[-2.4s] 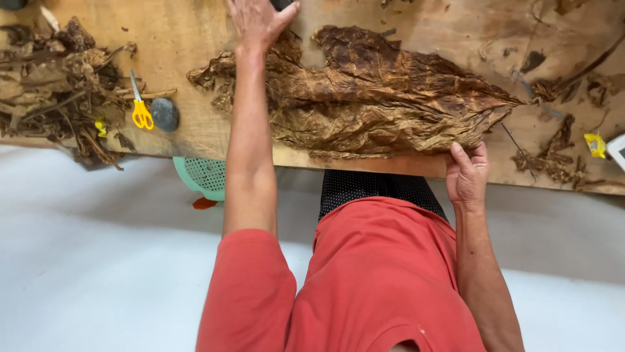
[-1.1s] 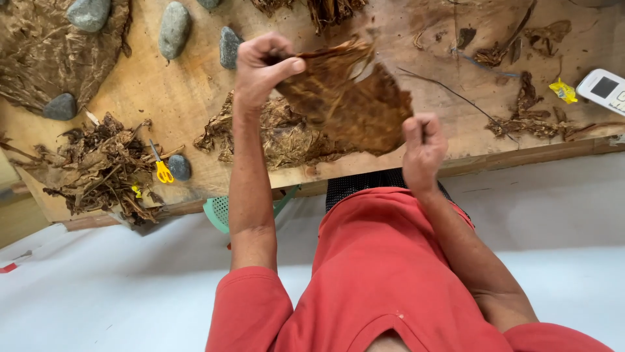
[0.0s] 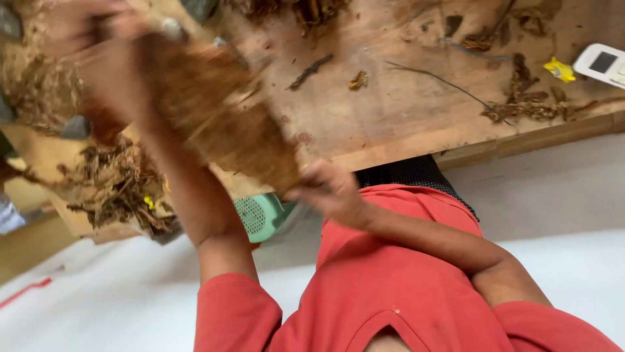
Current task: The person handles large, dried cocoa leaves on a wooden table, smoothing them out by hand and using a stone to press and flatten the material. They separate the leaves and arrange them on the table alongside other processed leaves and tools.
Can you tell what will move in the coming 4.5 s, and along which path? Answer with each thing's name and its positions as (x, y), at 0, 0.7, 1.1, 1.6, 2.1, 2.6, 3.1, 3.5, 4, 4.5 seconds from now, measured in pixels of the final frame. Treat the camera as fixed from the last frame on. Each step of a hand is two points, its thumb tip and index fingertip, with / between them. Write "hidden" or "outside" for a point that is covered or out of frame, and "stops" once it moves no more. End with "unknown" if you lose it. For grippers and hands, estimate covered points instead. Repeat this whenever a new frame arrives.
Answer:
large dark brown dried leaf: (205, 112) (332, 102) (323, 105) (319, 106) (309, 108) stops
triangular blue-gray stone: (227, 65) (227, 65) (227, 65) (227, 65) (227, 65) (227, 65) (241, 60) (398, 88) (411, 59) (409, 53)
left hand: (131, 24)/(127, 32) (414, 33)/(399, 25) (416, 36)/(398, 28) (411, 59)/(397, 41) (420, 91)/(400, 33) (289, 44)/(272, 38) (255, 57)/(228, 47) (417, 98)/(399, 63) (416, 77)/(422, 39) (412, 73)/(425, 39)
right hand: (297, 196)/(300, 184) (423, 143)/(431, 145) (425, 136)/(416, 96) (421, 146)/(402, 95) (423, 145)/(411, 86) (425, 141)/(409, 82) (424, 140)/(409, 81) (423, 139)/(411, 76) (424, 143)/(411, 77) (422, 142)/(410, 117)

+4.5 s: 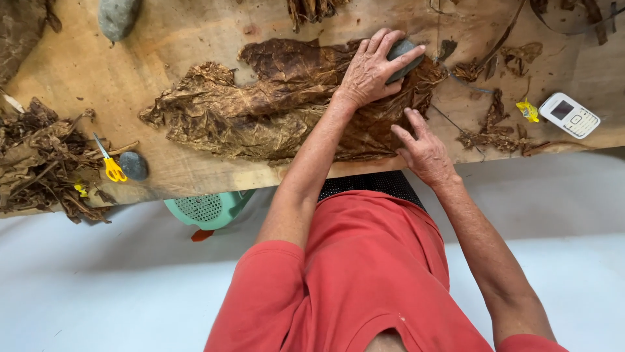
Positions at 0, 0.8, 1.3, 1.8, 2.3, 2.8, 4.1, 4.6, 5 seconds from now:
large dark brown dried leaf: (293, 105) (288, 116) (288, 121) (277, 122) (270, 117) (270, 113) (261, 123) (255, 122) (245, 122)
left hand: (400, 78)/(422, 46) (334, 172)/(335, 161) (334, 173)/(331, 169) (327, 167)/(327, 167) (316, 175)/(319, 173) (284, 159)/(285, 164) (283, 176)/(285, 178) (242, 154)/(244, 159) (228, 158)/(226, 157)
right hand: (401, 149)/(395, 124) (391, 156)/(378, 153) (372, 164)/(369, 159) (364, 165)/(365, 154) (303, 159)/(287, 147) (300, 159)/(283, 147) (266, 140)/(236, 143) (244, 156)/(228, 137) (244, 156)/(229, 142)

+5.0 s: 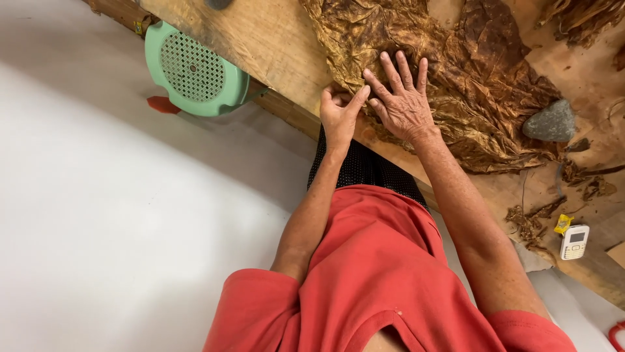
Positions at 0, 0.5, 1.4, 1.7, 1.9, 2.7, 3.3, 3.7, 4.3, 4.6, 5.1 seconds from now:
large dark brown dried leaf: (437, 81) (438, 79) (438, 71) (438, 66) (438, 61) (441, 57) (455, 65) (461, 49) (464, 65) (479, 73) (468, 82)
left hand: (364, 91)/(345, 82) (343, 105)/(341, 107) (341, 54)/(330, 59) (324, 56)/(321, 57) (317, 59)/(316, 63) (296, 19)/(290, 32) outside outside outside outside (399, 121)/(439, 83)
right hand: (369, 99)/(363, 70) (365, 99)/(360, 71) (342, 68)/(346, 25) (339, 70)/(344, 25) (339, 69)/(343, 25) (337, 70)/(343, 24) outside outside (363, 39)/(381, 26) (395, 138)/(385, 138) (408, 140)/(414, 146)

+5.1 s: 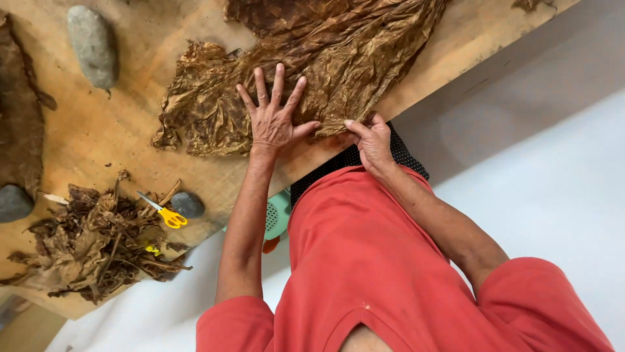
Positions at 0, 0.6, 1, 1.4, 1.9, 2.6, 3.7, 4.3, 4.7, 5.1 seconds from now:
large dark brown dried leaf: (303, 68) (313, 62) (313, 60) (306, 66) (310, 60) (310, 60) (310, 60) (305, 77) (303, 80) (297, 78)
oblong light gray stone: (93, 47) (93, 47) (93, 47) (93, 47) (93, 47) (93, 47) (430, 39) (414, 43) stops
left hand: (323, 127)/(304, 78) (325, 133)/(307, 81) (323, 136)/(307, 84) (329, 131)/(303, 80) (330, 136)/(301, 81) (176, 52)/(115, 39) (412, 58)/(433, 20) (288, 160)/(287, 148) (289, 167)/(290, 164) (235, 121)/(217, 113)
right hand: (347, 122)/(358, 115) (411, 81)/(413, 88) (419, 83)/(418, 95) (406, 84)/(431, 75) (402, 92)/(421, 51) (400, 99)/(419, 54) (416, 100)/(432, 73) (341, 149)/(329, 147) (323, 156)/(321, 151) (286, 149)/(279, 139)

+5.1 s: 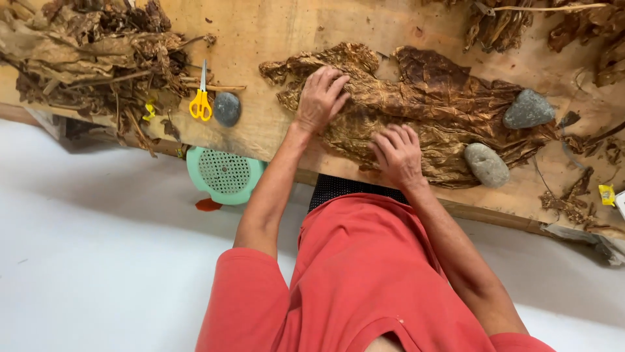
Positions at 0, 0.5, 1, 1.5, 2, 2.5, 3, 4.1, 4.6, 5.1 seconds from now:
large dark brown dried leaf: (405, 112) (428, 118) stops
long golden-tan dried leaf: hidden hidden hidden hidden outside outside (504, 10) (457, 63) (448, 65) (457, 87)
left hand: (349, 94)/(347, 76) (346, 97)/(342, 42) (355, 97)/(352, 39) (414, 97)/(419, 55) outside outside (464, 135)/(461, 127) (382, 103)/(382, 102) (400, 91)/(398, 89) (431, 106)/(441, 102)
right hand: (367, 144)/(372, 134) (344, 122)/(353, 81) (397, 78)/(423, 43) (404, 88)/(424, 38) (510, 165)/(515, 154) (546, 159)/(552, 149) (508, 86)/(489, 81) (454, 95)/(448, 96) (449, 101)/(434, 92) (438, 106)/(430, 100)

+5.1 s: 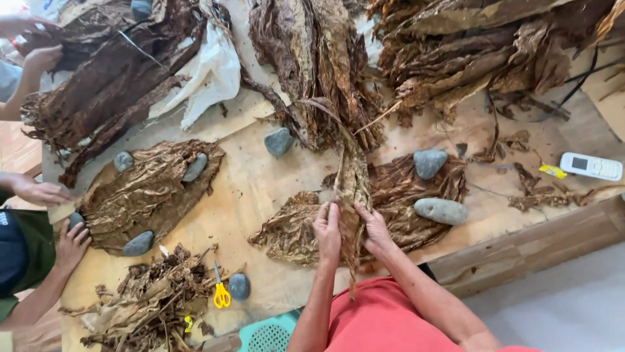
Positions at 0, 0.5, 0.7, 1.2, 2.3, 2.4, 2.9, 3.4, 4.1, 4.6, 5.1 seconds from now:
long golden-tan dried leaf: (350, 186) (322, 181) (319, 190) (300, 209) (330, 212) (331, 213) (332, 207) (331, 212) (312, 209) (318, 222) (320, 225)
left hand: (335, 206)/(340, 200) (278, 199)/(277, 192) (265, 213)/(262, 206) (246, 228)/(242, 224) (306, 207)/(300, 206) (308, 196)/(298, 192) (292, 204)/(292, 201) (284, 216)/(285, 213) (278, 226)/(284, 224) (263, 238)/(257, 238) (278, 179)/(290, 189)
right hand: (353, 201)/(351, 201) (356, 210)/(349, 211) (361, 210)/(353, 209) (348, 204)/(334, 205) (330, 188)/(339, 185) (326, 190)/(327, 192) (369, 178)/(363, 181) (372, 185)/(373, 185) (318, 162)/(317, 165) (339, 159)/(348, 173) (309, 182)/(320, 194)

